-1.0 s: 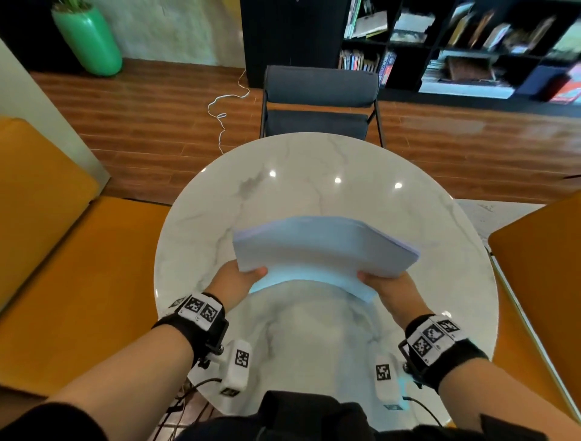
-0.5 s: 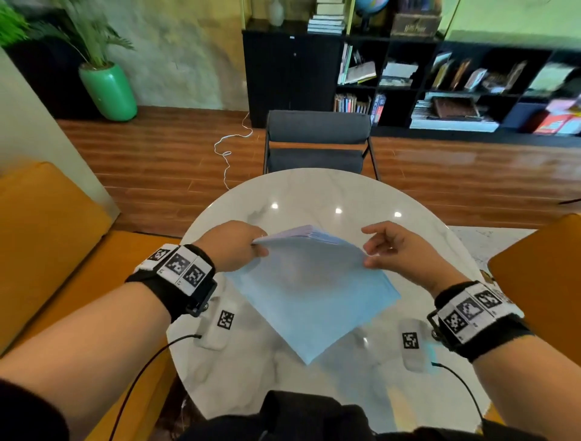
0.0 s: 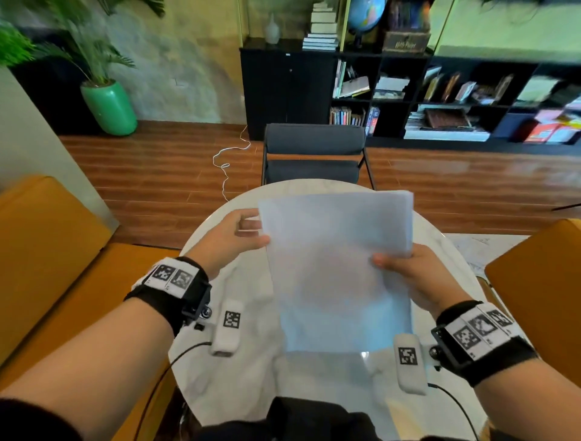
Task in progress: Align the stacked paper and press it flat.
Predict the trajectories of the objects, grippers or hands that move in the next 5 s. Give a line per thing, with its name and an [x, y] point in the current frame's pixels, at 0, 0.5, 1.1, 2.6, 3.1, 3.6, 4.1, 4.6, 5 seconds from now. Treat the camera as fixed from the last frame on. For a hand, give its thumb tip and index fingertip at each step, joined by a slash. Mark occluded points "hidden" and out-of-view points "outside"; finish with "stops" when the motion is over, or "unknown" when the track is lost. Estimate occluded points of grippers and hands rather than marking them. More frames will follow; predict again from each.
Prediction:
stack of white paper: [340, 271] [330, 286] [324, 281] [333, 262] [322, 273] [319, 280] [315, 282] [319, 282] [312, 278]
left hand: [275, 237]/[268, 217] [295, 256]/[302, 251] [286, 275]/[291, 269] [270, 258]/[276, 244] [276, 258]/[278, 261] [273, 286]/[273, 278] [263, 254]/[266, 253] [271, 242]/[243, 201] [273, 274]/[252, 241]
right hand: [374, 266]/[366, 254] [366, 271]/[358, 263] [356, 287]/[358, 272] [392, 257]/[384, 244] [359, 280]/[360, 273] [362, 297]/[365, 286] [374, 275]/[373, 267] [365, 270]/[363, 274] [357, 275]/[351, 269]

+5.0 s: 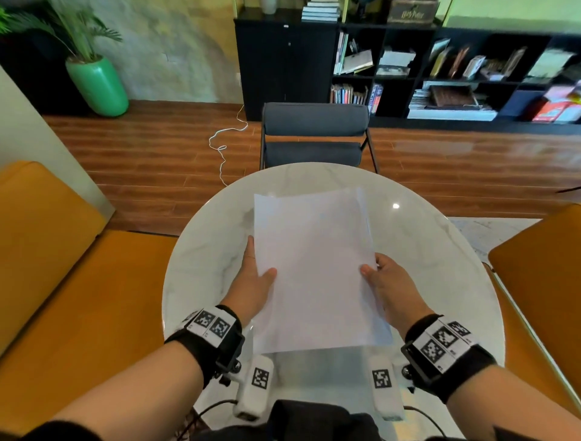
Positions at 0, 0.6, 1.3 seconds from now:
left hand: [275, 266]/[251, 231] [278, 268]/[259, 242] [286, 284]/[293, 256]
right hand: [364, 267]/[356, 260] [349, 274]/[348, 251] [346, 280]/[331, 261]

